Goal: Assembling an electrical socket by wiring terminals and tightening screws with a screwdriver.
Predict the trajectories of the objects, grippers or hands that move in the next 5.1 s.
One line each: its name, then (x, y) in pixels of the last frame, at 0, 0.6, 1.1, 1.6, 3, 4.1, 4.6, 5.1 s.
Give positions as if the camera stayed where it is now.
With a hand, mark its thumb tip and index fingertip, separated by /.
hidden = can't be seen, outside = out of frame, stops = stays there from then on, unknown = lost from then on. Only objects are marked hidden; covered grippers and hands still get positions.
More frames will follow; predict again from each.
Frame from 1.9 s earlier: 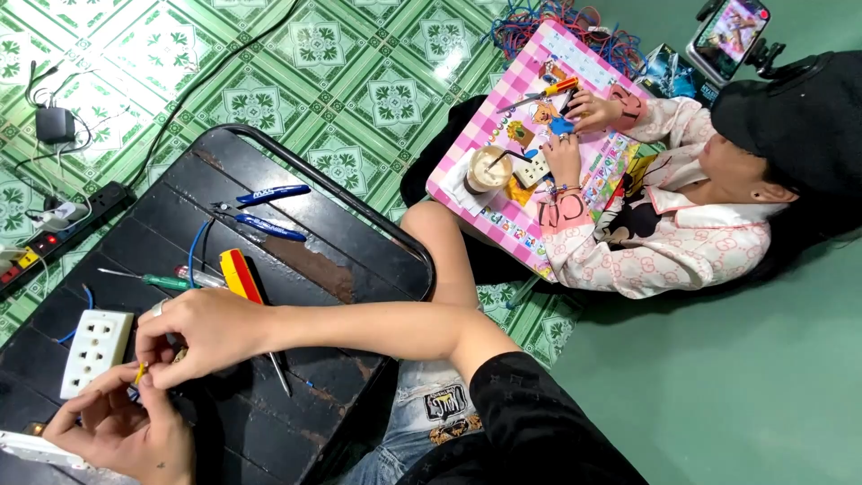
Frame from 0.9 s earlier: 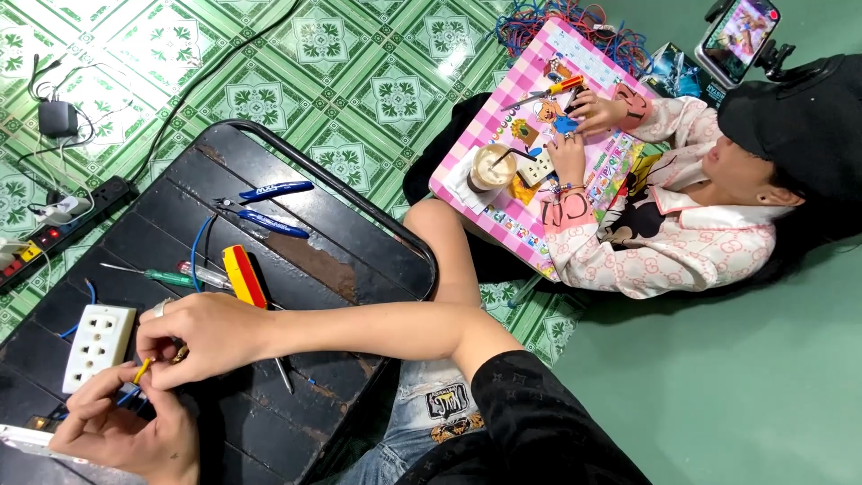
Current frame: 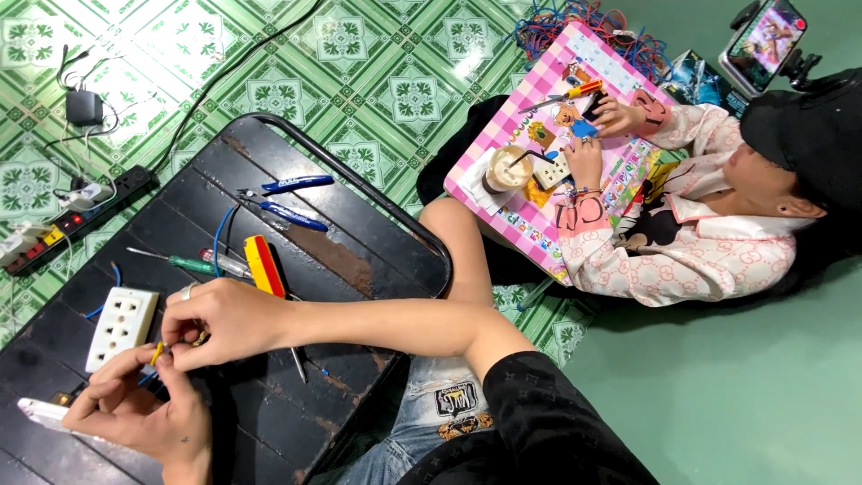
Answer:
black socket base with yellow wires: (167, 358) (165, 357) (179, 361) (199, 346) (215, 334) (77, 403) (184, 405) (230, 387)
left hand: (157, 352)/(116, 386) (181, 347)/(124, 373) (186, 351)/(142, 353) (205, 356)/(190, 351) (221, 350)/(210, 340) (96, 422)/(46, 411) (206, 421)/(175, 411) (242, 405)/(221, 395)
right hand: (180, 352)/(178, 346) (173, 350)/(168, 346) (179, 351)/(170, 351) (215, 329)/(207, 331) (204, 300)/(199, 298) (193, 262)/(190, 263) (288, 309)/(281, 300) (285, 333)/(287, 327)

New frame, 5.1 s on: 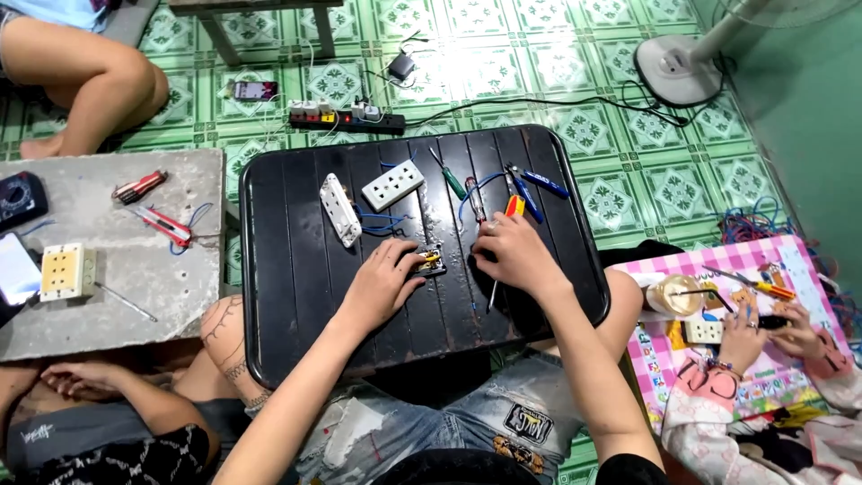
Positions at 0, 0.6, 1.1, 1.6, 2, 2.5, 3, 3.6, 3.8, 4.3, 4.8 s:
black socket base with yellow wires: (423, 261) (422, 262) (420, 260) (644, 399) (681, 387) (692, 358) (733, 320) stops
white socket base with blue wires: (339, 210) (339, 210) (339, 210) (339, 210) (339, 210) (339, 210) (339, 210) (339, 210) (345, 206) (568, 364) (826, 433)
left hand: (423, 277)/(421, 260) (420, 276)/(419, 258) (420, 274)/(418, 256) (639, 421)/(649, 395) (685, 386)/(693, 375) (680, 367)/(693, 356) (687, 467)/(680, 465) (390, 236)/(369, 191) (366, 229)/(367, 221) (568, 359)/(571, 351) (685, 429)/(705, 395)
right hand: (475, 259)/(482, 256) (481, 259)/(474, 258) (497, 264)/(492, 263) (731, 377)/(737, 377) (690, 395)/(695, 389) (712, 375)/(719, 374) (685, 407)/(694, 405) (604, 413)/(599, 418) (611, 410)/(600, 406) (613, 403)/(592, 349) (849, 433)/(841, 439)

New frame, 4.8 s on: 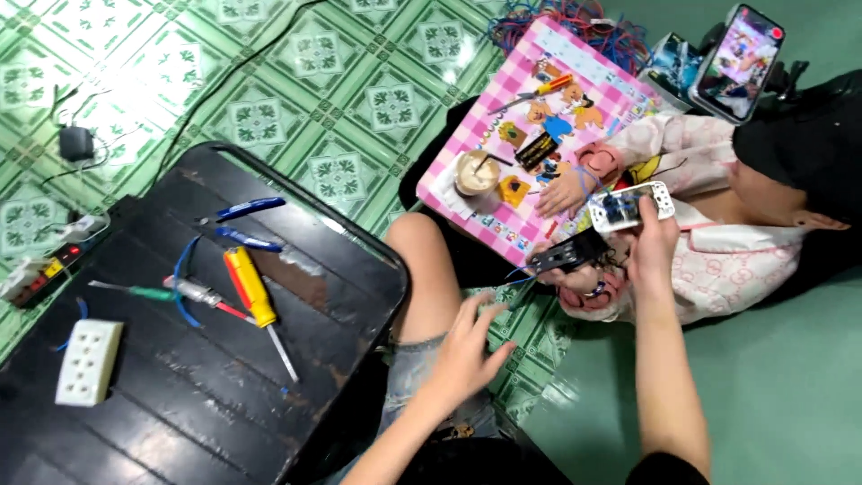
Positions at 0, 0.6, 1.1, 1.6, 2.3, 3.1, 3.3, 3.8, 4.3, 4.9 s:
white socket base with blue wires: (630, 207) (557, 214) (551, 198) stops
white socket cover: (89, 361) (89, 361) (89, 361) (89, 361) (86, 371) (528, 223) (520, 228) hidden hidden hidden
cream socket with black back: (566, 255) (559, 247) (537, 253) (426, 344) outside outside outside outside (131, 477) (146, 445)
left hand: (512, 342)/(505, 302) (548, 280)/(532, 240) (514, 288)/(518, 256) (398, 422)/(375, 369) outside outside outside outside outside (132, 478)/(68, 481)
right hand: (642, 195)/(645, 198) (570, 214)/(575, 215) (558, 234)/(549, 227) (462, 301)/(445, 284) (88, 359)/(31, 384) (519, 243)/(538, 199) (507, 239)/(526, 216) (492, 216)/(516, 212) (380, 380)/(388, 329) outside

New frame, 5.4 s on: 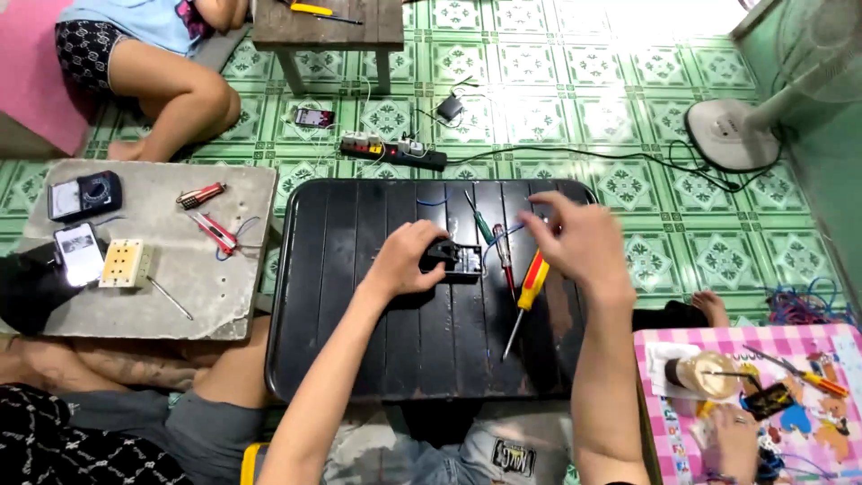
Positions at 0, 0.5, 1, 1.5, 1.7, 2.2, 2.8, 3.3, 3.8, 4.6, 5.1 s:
small black circuit breaker: (439, 252) (437, 245) (431, 234) (409, 207) (404, 210) (412, 216) stops
yellow and red screwdriver: (529, 290) (534, 289) (525, 214) (529, 214) (538, 213) (534, 209) (542, 211) (544, 215) (526, 211) (508, 224) (495, 226)
left hand: (446, 265)/(448, 237) (448, 255)/(449, 233) (439, 242)/(434, 218) (414, 213)/(406, 193) (411, 213)/(406, 194) (419, 222)/(416, 200) (459, 257)/(452, 230) (451, 239)/(438, 234) (464, 268)/(459, 237) (460, 269)/(462, 248) (459, 271)/(460, 250)
right hand: (528, 226)/(535, 213) (519, 265)/(542, 247) (554, 189)/(559, 168) (554, 204)/(572, 195) (561, 203)/(587, 194) (542, 198)/(583, 185) (552, 198)/(588, 188) (557, 201)/(599, 184) (527, 204)/(586, 178) (500, 229)/(560, 201) (492, 234)/(522, 191)

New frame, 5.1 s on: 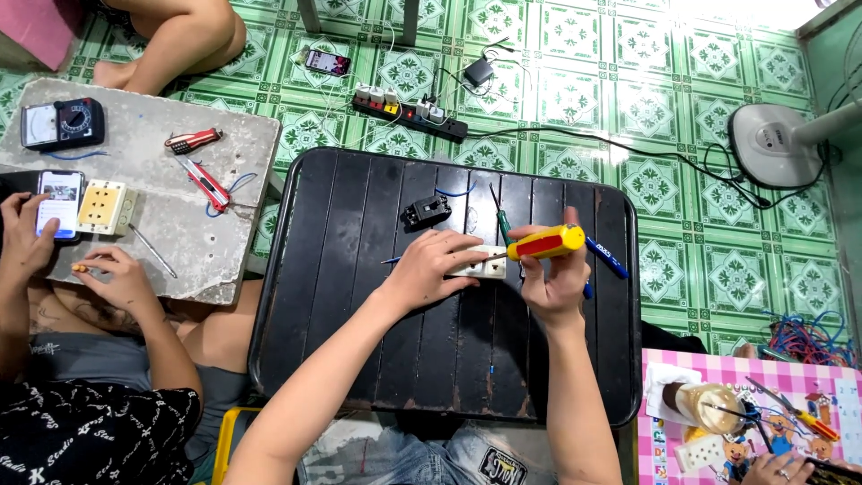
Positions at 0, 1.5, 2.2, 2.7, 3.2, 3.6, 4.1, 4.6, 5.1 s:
yellow and red screwdriver: (533, 248) (517, 232) (523, 235) (513, 233) (526, 239) (518, 232) (522, 240) (514, 233) (527, 230)
right hand: (527, 255)/(572, 211) (493, 252)/(496, 244) (494, 254)/(508, 230) (487, 257)/(497, 229) (497, 253)/(517, 224) (501, 249)/(507, 216) (487, 253)/(496, 242) (492, 255)/(494, 232) (488, 255)/(496, 227)

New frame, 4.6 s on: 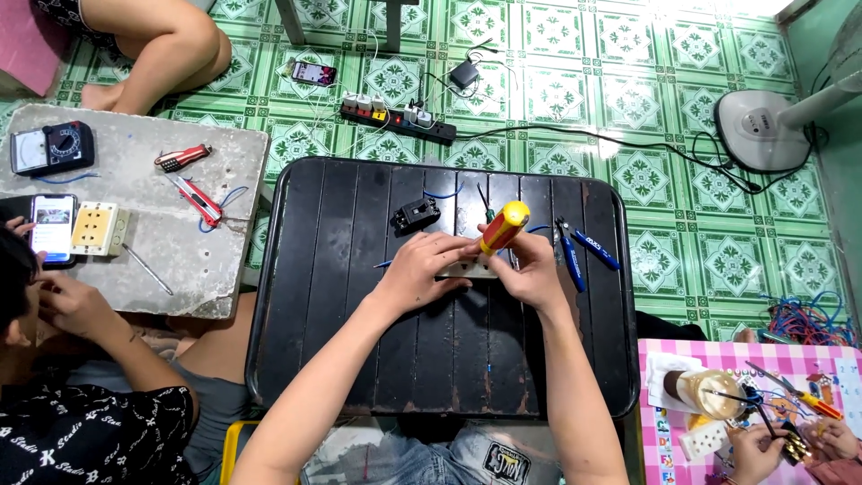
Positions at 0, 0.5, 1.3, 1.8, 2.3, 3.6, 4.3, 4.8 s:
yellow and red screwdriver: (500, 230) (512, 227) (504, 225) (509, 227) (522, 225) (556, 223) stops
left hand: (472, 281)/(472, 256) (470, 280)/(470, 258) (472, 281)/(473, 258) (472, 280)/(473, 258) (469, 280)/(471, 258) (475, 271)/(472, 269) stops
right hand: (480, 254)/(480, 231) (476, 254)/(481, 226) (477, 253)/(483, 233) (479, 253)/(481, 238) (483, 250)/(489, 226) (508, 232)/(517, 206) stops

